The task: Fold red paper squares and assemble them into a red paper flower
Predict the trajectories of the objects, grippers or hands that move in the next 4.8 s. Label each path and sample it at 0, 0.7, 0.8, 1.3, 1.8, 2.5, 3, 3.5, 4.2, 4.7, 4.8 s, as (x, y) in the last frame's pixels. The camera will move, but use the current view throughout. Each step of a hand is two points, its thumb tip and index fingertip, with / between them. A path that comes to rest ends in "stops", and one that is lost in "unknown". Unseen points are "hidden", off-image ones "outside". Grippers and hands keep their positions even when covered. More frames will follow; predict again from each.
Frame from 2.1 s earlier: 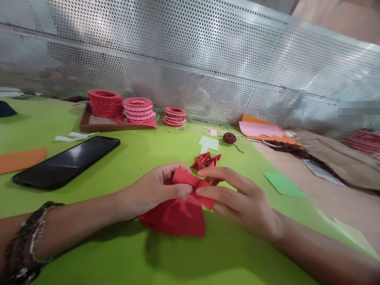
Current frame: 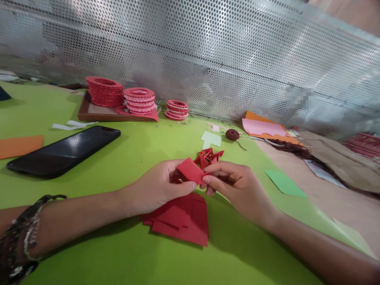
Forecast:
red paper folded into a petal: (192, 171) (194, 169) (194, 168) (193, 168) (200, 183) (196, 185) (196, 193) (197, 194) (197, 188) (198, 178) (197, 179)
left hand: (199, 184)/(203, 183) (197, 177)/(193, 192) (198, 178)/(194, 191) (198, 177)/(193, 189) (196, 191)/(198, 199) (196, 176)/(197, 190) (196, 180)/(198, 192) (198, 184)/(193, 197) (195, 176)/(192, 190) (201, 180)/(198, 201) (201, 186)/(198, 200)
right hand: (201, 180)/(201, 181) (206, 175)/(206, 180) (206, 175)/(206, 181) (202, 179)/(201, 180) (201, 181)/(202, 180) (212, 192)/(206, 194) (203, 205)/(203, 194) (198, 188)/(205, 203) (198, 202)/(197, 186) (201, 180)/(204, 187) (201, 182)/(203, 188)

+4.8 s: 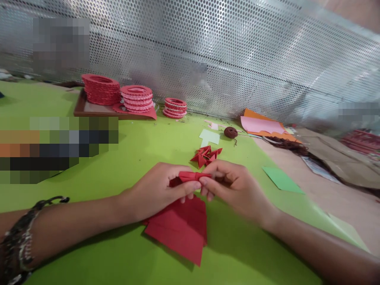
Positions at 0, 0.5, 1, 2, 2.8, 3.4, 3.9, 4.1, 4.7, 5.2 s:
left hand: (199, 183)/(196, 197) (196, 178)/(192, 193) (198, 179)/(195, 196) (199, 184)/(196, 195) (194, 177)/(188, 193) (197, 179)/(190, 193) (198, 179)/(192, 196) (197, 182)/(193, 201) (194, 182)/(193, 200) (197, 187)/(198, 209)
right hand: (198, 180)/(200, 186) (204, 172)/(200, 183) (202, 176)/(202, 182) (201, 193)/(196, 177) (207, 195)/(204, 185) (202, 189)/(201, 191) (206, 187)/(203, 191) (204, 181)/(204, 185) (202, 183)/(201, 176) (199, 187)/(201, 189)

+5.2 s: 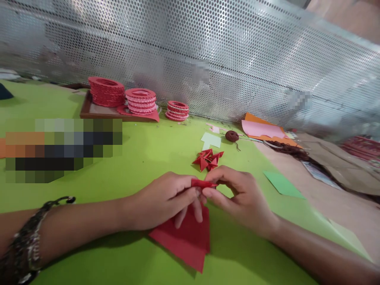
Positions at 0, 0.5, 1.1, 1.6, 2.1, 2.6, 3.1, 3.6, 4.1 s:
red paper folded into a petal: (202, 184) (201, 184) (196, 184) (201, 183) (201, 184) (204, 188) (203, 188) (198, 182) (195, 180)
left hand: (200, 190)/(201, 212) (200, 189)/(201, 215) (207, 198)/(207, 214) (207, 201)/(206, 214) (208, 204)/(206, 221) (205, 188)/(201, 198) (204, 189)/(201, 205) (202, 189)/(204, 188) (200, 184)/(199, 193)
right hand: (201, 189)/(204, 191) (204, 188)/(207, 192) (204, 195)/(200, 193) (206, 189)/(206, 196) (207, 191)/(206, 197) (209, 183)/(211, 185) (208, 182)/(208, 182) (207, 183)/(207, 186) (209, 187)/(205, 191)

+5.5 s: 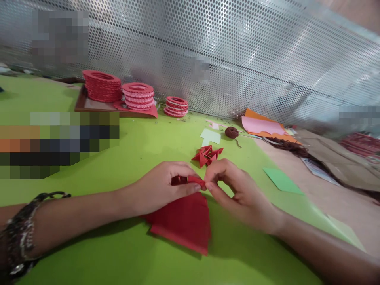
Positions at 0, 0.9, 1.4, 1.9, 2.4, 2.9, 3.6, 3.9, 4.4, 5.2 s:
red paper folded into a petal: (197, 182) (195, 182) (197, 181) (191, 174) (191, 174) (195, 185) (195, 183) (196, 187) (198, 183) (199, 178)
left hand: (203, 186)/(202, 194) (201, 187)/(199, 192) (201, 186)/(201, 193) (198, 177)/(197, 177) (198, 175)/(196, 177) (199, 177)/(201, 182) (199, 177)/(198, 186) (200, 184)/(201, 187) (197, 180)/(207, 185) (200, 179)/(205, 182)
right hand: (207, 184)/(206, 185) (207, 180)/(203, 187) (202, 186)/(203, 185) (200, 184)/(204, 176) (201, 183)/(196, 185) (205, 183)/(201, 187) (213, 196)/(205, 195) (203, 187)/(199, 189) (201, 183)/(199, 185) (200, 181)/(202, 188)

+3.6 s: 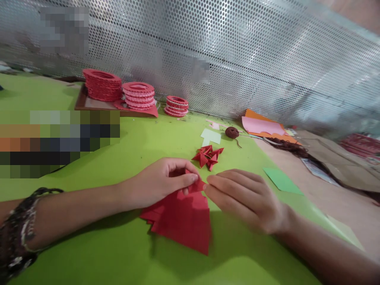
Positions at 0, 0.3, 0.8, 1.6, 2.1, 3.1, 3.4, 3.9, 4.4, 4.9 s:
red paper folded into a petal: (196, 183) (197, 187) (199, 183) (200, 178) (204, 175) (212, 182) hidden hidden hidden hidden
red paper square: hidden hidden hidden hidden hidden (173, 192) (183, 173) (187, 192) (191, 201) (197, 186)
left hand: (200, 176)/(199, 185) (201, 184)/(201, 187) (198, 180)/(207, 185) (201, 179)/(205, 182) (199, 175)/(196, 185) (171, 199)/(177, 188) (191, 179)/(185, 187) (197, 190)/(189, 205) (200, 190)/(188, 224) (198, 187)/(194, 203)
right hand: (214, 195)/(206, 195) (204, 187)/(199, 189) (202, 183)/(200, 185) (201, 181)/(203, 188) (205, 180)/(202, 186) (196, 275)/(189, 235) (192, 236)/(185, 209) (199, 200)/(190, 186) (198, 208)/(192, 185) (206, 184)/(207, 191)

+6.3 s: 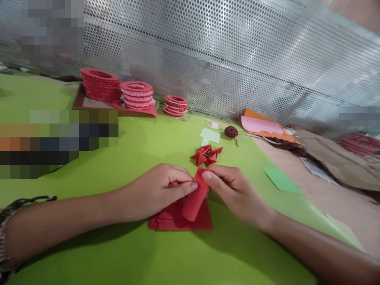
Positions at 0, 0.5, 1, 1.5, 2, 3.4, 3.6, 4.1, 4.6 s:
red paper square: (196, 195) (197, 190) (196, 182) (196, 179) (194, 174) (196, 191) (196, 191) (200, 185) (203, 186)
left hand: (198, 185)/(181, 203) (199, 182)/(189, 203) (196, 182)/(194, 195) (195, 180)/(189, 190) (194, 176)/(192, 181) (196, 186)/(197, 203) (195, 182)/(195, 202) (195, 181)/(205, 191) (195, 181)/(194, 201)
right hand: (201, 173)/(216, 193) (202, 171)/(209, 193) (196, 182)/(206, 203) (197, 183)/(209, 201) (207, 181)/(195, 172) (197, 185)/(203, 195) (198, 184)/(205, 194) (202, 175)/(205, 185) (204, 174)/(215, 197)

